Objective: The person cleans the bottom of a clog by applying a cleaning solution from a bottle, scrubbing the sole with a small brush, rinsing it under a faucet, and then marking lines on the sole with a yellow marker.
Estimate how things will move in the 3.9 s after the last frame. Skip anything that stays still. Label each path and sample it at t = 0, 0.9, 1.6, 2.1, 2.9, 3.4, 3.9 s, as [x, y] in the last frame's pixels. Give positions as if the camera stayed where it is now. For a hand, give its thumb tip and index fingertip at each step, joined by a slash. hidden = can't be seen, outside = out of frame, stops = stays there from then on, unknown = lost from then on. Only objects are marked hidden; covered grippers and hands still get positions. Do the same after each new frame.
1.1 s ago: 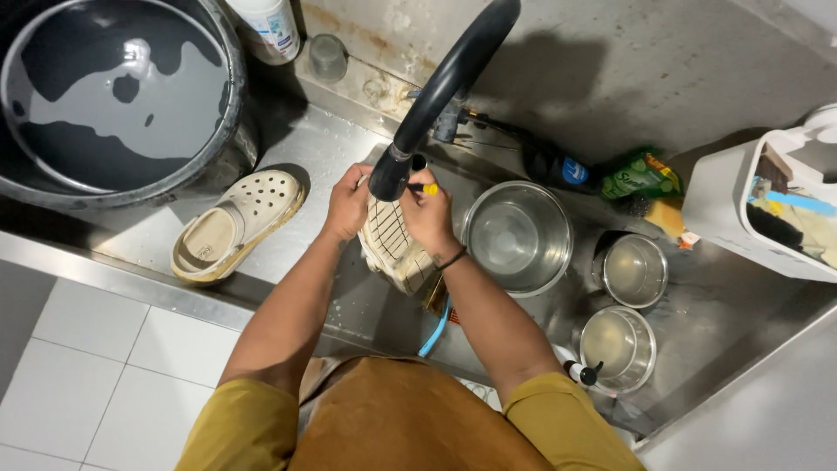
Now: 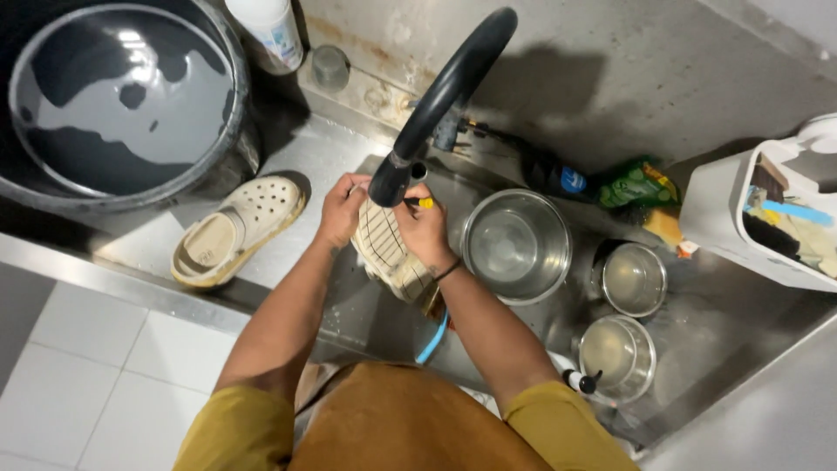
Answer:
cream clog with grid-lined sole: [390, 247] [394, 249] [382, 245] [388, 249] [375, 222] [370, 228] [377, 231]
yellow and black marker: [420, 201] [421, 197] [433, 274] [414, 200] [428, 207] [403, 222] [452, 233]
left hand: [366, 183]/[373, 176] [370, 184]/[375, 177] [348, 186]/[356, 182] [364, 191]/[373, 179] [352, 169]/[361, 159] [351, 171]/[360, 161] [351, 179]/[364, 170]
right hand: [398, 198]/[401, 197] [398, 194]/[402, 193] [404, 256]/[407, 258] [395, 201]/[396, 196] [397, 202]/[401, 203] [376, 204]/[380, 202] [415, 224]/[421, 226]

